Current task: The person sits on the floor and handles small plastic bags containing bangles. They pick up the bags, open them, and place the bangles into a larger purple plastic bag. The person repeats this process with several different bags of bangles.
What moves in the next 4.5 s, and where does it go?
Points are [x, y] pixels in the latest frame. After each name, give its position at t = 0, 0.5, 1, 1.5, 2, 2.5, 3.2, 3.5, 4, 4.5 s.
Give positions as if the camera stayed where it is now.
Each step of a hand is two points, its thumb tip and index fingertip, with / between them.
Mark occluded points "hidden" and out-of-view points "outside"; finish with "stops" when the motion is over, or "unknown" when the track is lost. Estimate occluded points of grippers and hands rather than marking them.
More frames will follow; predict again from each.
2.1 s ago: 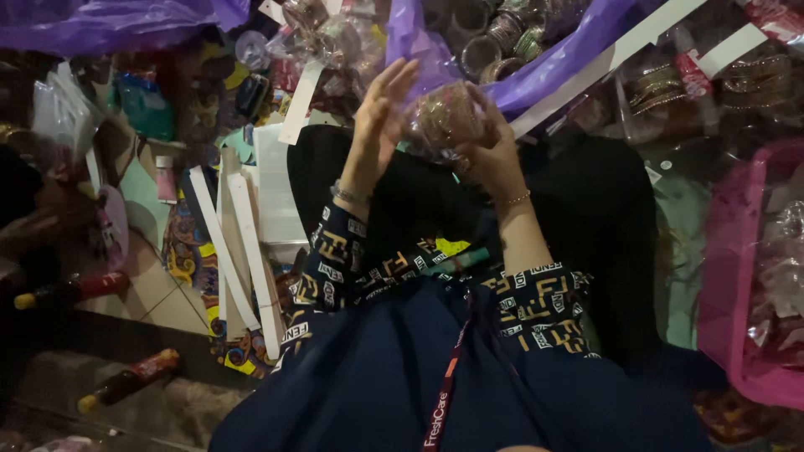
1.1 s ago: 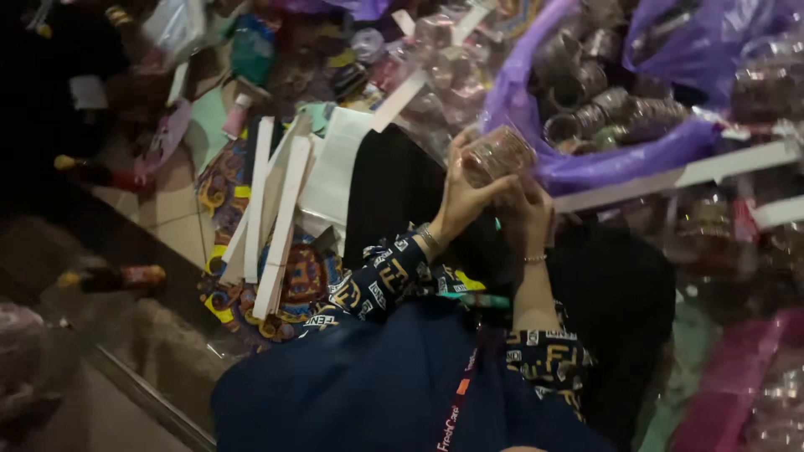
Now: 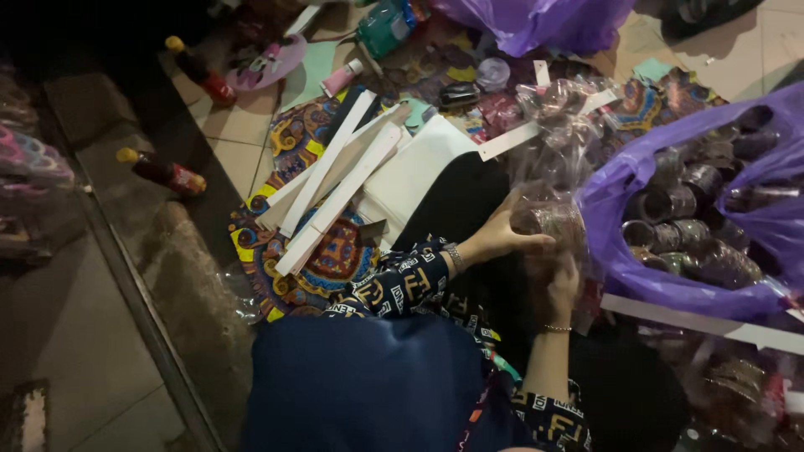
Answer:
stack of glittery pink bangles: [550, 223] [568, 228] [587, 235] [566, 232] [570, 234] [573, 232] [550, 229] [546, 229] [550, 230] [557, 237]
small clear plastic bag: [553, 249] [569, 252] [584, 263] [569, 254] [568, 262] [567, 260] [549, 255] [547, 258] [550, 264] [559, 270]
left hand: [555, 245]/[544, 183] [567, 234]/[563, 185] [590, 269]/[586, 207] [580, 212]/[573, 182] [590, 236]/[572, 173] [590, 246]/[571, 173] [567, 239]/[540, 177] [565, 250]/[535, 190] [570, 253]/[544, 195] [565, 255]/[547, 200]
right hand: [562, 261]/[564, 245] [565, 263]/[583, 238] [576, 268]/[604, 249] [572, 267]/[593, 243] [582, 263]/[583, 244] [567, 257]/[565, 251] [551, 255]/[550, 246] [549, 259]/[551, 243] [543, 254]/[549, 244] [546, 255]/[547, 250]

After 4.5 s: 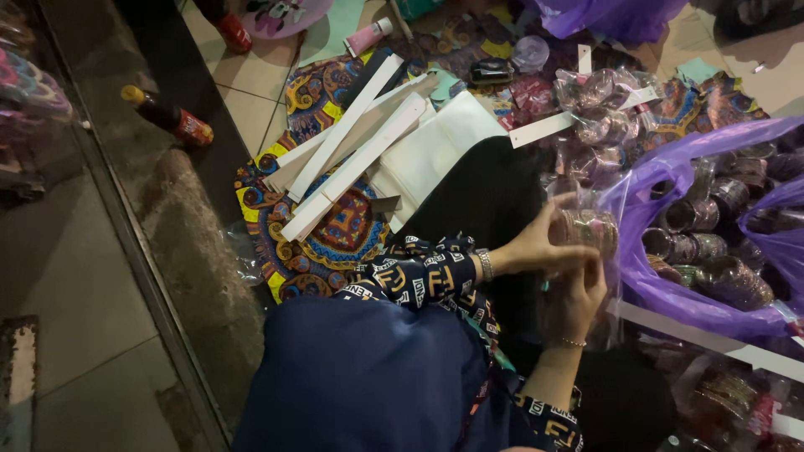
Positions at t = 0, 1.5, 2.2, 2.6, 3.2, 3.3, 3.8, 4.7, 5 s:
stack of glittery pink bangles: [585, 232] [578, 231] [590, 234] [507, 237] [498, 237] [501, 233] [500, 233] [549, 238] [542, 242]
small clear plastic bag: [582, 266] [572, 259] [582, 260] [524, 267] [521, 267] [526, 269] [512, 266] [554, 268] [553, 280]
left hand: [590, 251]/[578, 192] [581, 217]/[564, 155] [572, 220]/[586, 181] [526, 247]/[539, 221] [522, 261]/[532, 197] [524, 248]/[533, 200] [507, 266]/[519, 232] [547, 255]/[573, 232] [546, 259]/[568, 234]
right hand: [573, 250]/[574, 244] [564, 267]/[570, 248] [562, 254]/[578, 237] [513, 250]/[514, 251] [524, 251]/[510, 252] [523, 252]/[509, 256] [509, 255]/[504, 248] [543, 260]/[547, 242] [552, 262]/[536, 244]

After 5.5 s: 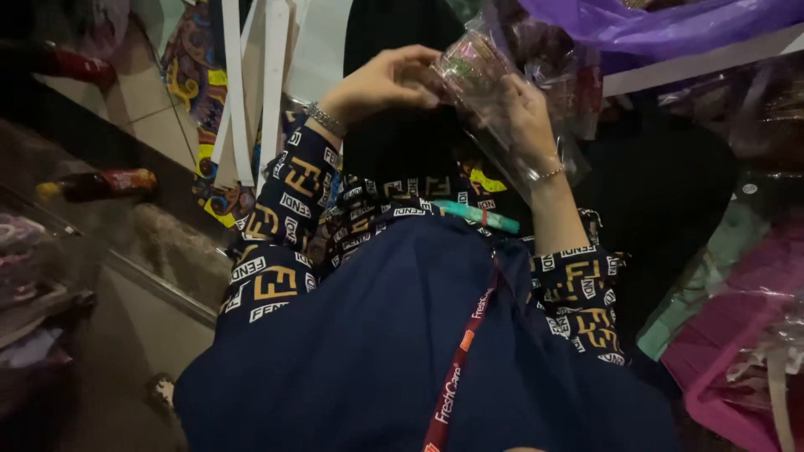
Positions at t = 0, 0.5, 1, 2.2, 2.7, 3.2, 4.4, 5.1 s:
stack of glittery pink bangles: [472, 70] [488, 63] [440, 98] [371, 41] [489, 73] [493, 101] [469, 122] [414, 134]
small clear plastic bag: [500, 107] [507, 98] [477, 124] [420, 28] [497, 72] [503, 95] [469, 115] [418, 119]
left hand: [435, 110]/[452, 69] [452, 98]/[453, 46] [441, 103]/[460, 63] [377, 36]/[394, 2] [489, 82]/[488, 37] [486, 67]/[487, 70] [464, 84]/[451, 87] [397, 76]/[403, 85]
right hand: [499, 80]/[480, 84] [524, 74]/[490, 82] [462, 114]/[450, 100] [657, 90]/[646, 91] [539, 72]/[540, 40] [548, 70]/[537, 52] [489, 107]/[486, 97] [441, 118]/[436, 114]

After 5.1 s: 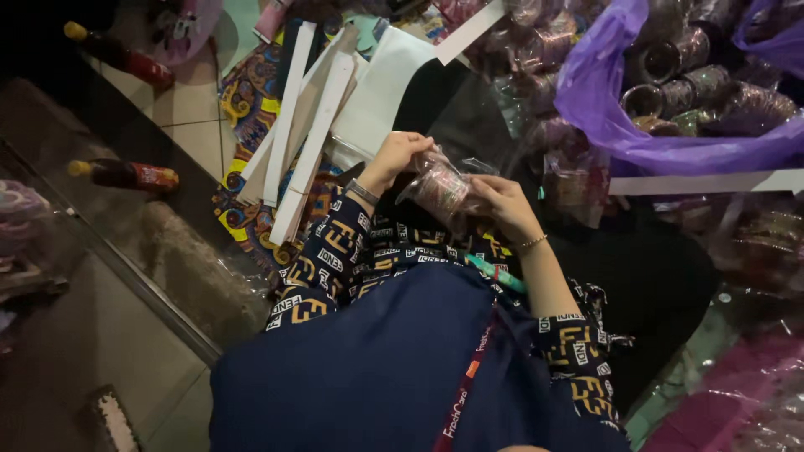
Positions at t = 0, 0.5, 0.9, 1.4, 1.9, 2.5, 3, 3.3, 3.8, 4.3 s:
stack of glittery pink bangles: [441, 190] [446, 199] [453, 183] [463, 179] [482, 193] [488, 190] [489, 178] [500, 178] [510, 164] [497, 196]
small clear plastic bag: [447, 178] [446, 188] [456, 170] [464, 166] [479, 183] [488, 179] [489, 168] [502, 169] [514, 160] [499, 188]
left hand: [434, 139]/[437, 148] [447, 160]/[450, 157] [456, 142]/[463, 138] [459, 140]/[465, 137] [473, 148]/[478, 142] [468, 185]/[474, 171] [464, 163]/[463, 158] [476, 156]/[471, 157] [476, 140]/[478, 140] [497, 154]/[505, 152]
right hand: [470, 180]/[465, 176] [481, 187]/[468, 173] [476, 214]/[478, 172] [481, 218]/[486, 187] [509, 180]/[501, 174] [511, 180]/[502, 172] [516, 172]/[509, 165] [530, 174]/[522, 164] [549, 165]/[542, 156] [524, 179]/[515, 174]

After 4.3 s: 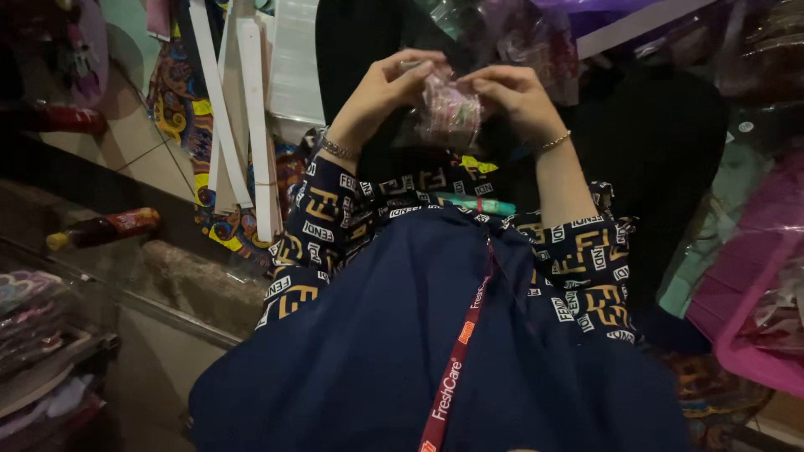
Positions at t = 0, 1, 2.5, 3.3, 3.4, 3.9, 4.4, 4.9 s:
stack of glittery pink bangles: [450, 117] [377, 146] [379, 152] [377, 150] [378, 149] [380, 144] [401, 154] [401, 153]
small clear plastic bag: [448, 107] [379, 132] [377, 133] [376, 136] [376, 138] [379, 133] [395, 144] [395, 145]
left hand: [429, 69]/[441, 62] [329, 108]/[353, 100] [339, 101]/[356, 98] [332, 110]/[354, 97] [332, 114]/[356, 100] [368, 117]/[362, 87] [309, 141]/[287, 123] [297, 142]/[289, 135]
right hand: [473, 86]/[461, 83] [436, 111]/[410, 99] [432, 104]/[415, 101] [422, 107]/[410, 100] [431, 115]/[408, 105] [402, 115]/[398, 76] [400, 125]/[399, 111] [402, 126]/[402, 115]

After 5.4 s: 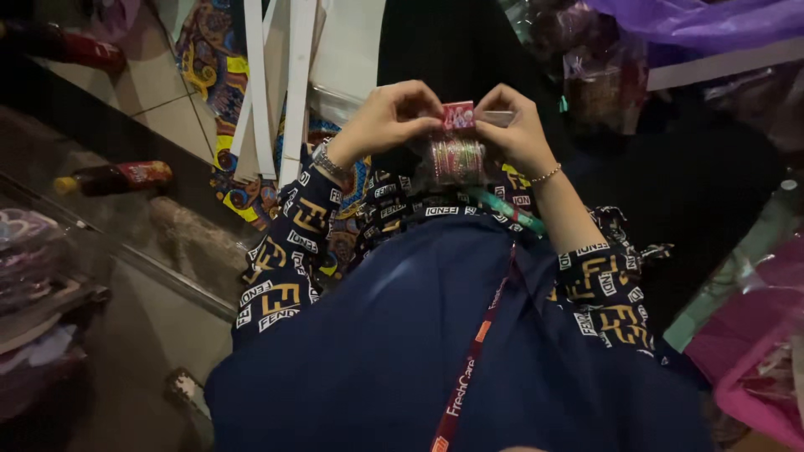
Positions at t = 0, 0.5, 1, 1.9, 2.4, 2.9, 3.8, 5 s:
stack of glittery pink bangles: [457, 161] [458, 157] [462, 155] [501, 119] hidden hidden outside hidden
small clear plastic bag: [460, 148] [461, 147] [461, 142] [503, 105] [531, 139] [465, 64] outside hidden
small red label card: [459, 116] [464, 123] [455, 119] [494, 85] hidden hidden outside hidden
small teal stapler: [564, 104] hidden hidden hidden [570, 78] [604, 71] outside [495, 36]
left hand: [443, 125]/[441, 111] [454, 131]/[459, 114] [445, 134]/[444, 130] [478, 101]/[480, 96] [531, 114]/[528, 108] [564, 123]/[558, 122] outside outside
right hand: [468, 124]/[479, 116] [476, 120]/[482, 110] [517, 85]/[518, 66] [596, 35]/[639, 7] [557, 81]/[567, 64] [594, 62]/[593, 72] outside [474, 36]/outside

